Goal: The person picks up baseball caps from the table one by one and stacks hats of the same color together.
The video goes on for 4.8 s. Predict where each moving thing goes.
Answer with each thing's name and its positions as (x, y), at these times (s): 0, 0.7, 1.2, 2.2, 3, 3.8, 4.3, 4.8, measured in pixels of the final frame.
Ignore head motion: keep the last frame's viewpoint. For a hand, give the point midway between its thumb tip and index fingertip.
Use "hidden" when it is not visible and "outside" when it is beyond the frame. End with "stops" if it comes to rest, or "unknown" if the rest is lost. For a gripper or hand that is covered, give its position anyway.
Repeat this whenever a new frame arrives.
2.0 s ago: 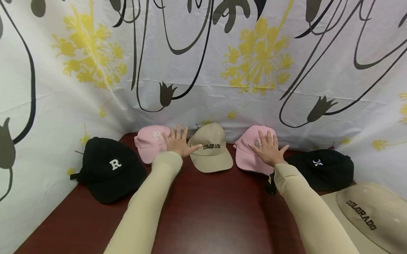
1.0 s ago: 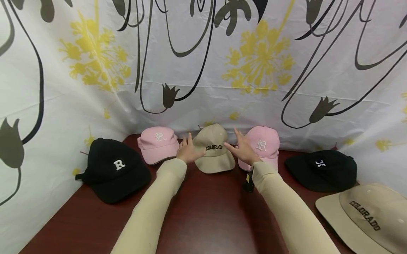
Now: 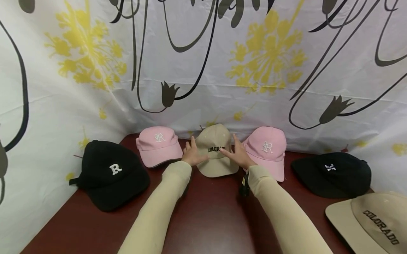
beige Colorado cap: (216, 150) (216, 149) (216, 150) (215, 145) (227, 158) (233, 194) (230, 213) (228, 213)
left hand: (204, 146) (206, 149) (207, 149) (205, 141) (213, 148) (217, 179) (216, 196) (213, 199)
right hand: (231, 142) (227, 145) (226, 148) (230, 145) (241, 154) (250, 187) (247, 204) (247, 207)

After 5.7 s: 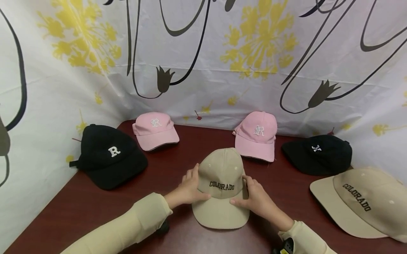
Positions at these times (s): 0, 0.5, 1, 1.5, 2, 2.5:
left hand: (207, 180) (214, 166) (240, 153) (276, 151) (311, 158) (334, 164)
right hand: (240, 187) (249, 180) (269, 166) (298, 159) (330, 164) (359, 174)

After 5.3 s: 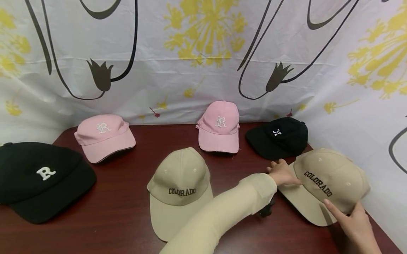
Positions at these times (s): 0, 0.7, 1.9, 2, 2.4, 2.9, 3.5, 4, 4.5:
beige Colorado cap: (324, 185) (321, 183) (296, 170) (293, 169) (283, 165) (265, 159) (238, 155) (210, 156) (196, 163)
right hand: (343, 198) (337, 196) (316, 177) (313, 175) (304, 170) (286, 163) (259, 155) (234, 153) (217, 159)

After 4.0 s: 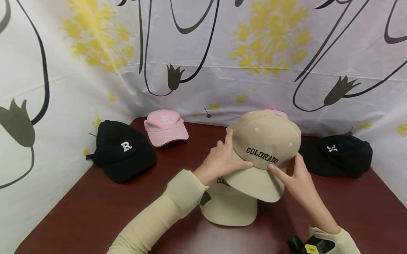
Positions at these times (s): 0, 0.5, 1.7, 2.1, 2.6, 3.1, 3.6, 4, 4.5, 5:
beige Colorado cap: (263, 154) (248, 158) (231, 178) (229, 181) (226, 184) stops
left hand: (245, 145) (230, 150) (216, 171) (214, 176) (212, 180) (212, 181) (210, 179) (210, 169) (212, 160) (205, 157)
right hand: (286, 156) (267, 159) (249, 172) (247, 174) (246, 180) (246, 181) (251, 179) (259, 174) (260, 165) (246, 153)

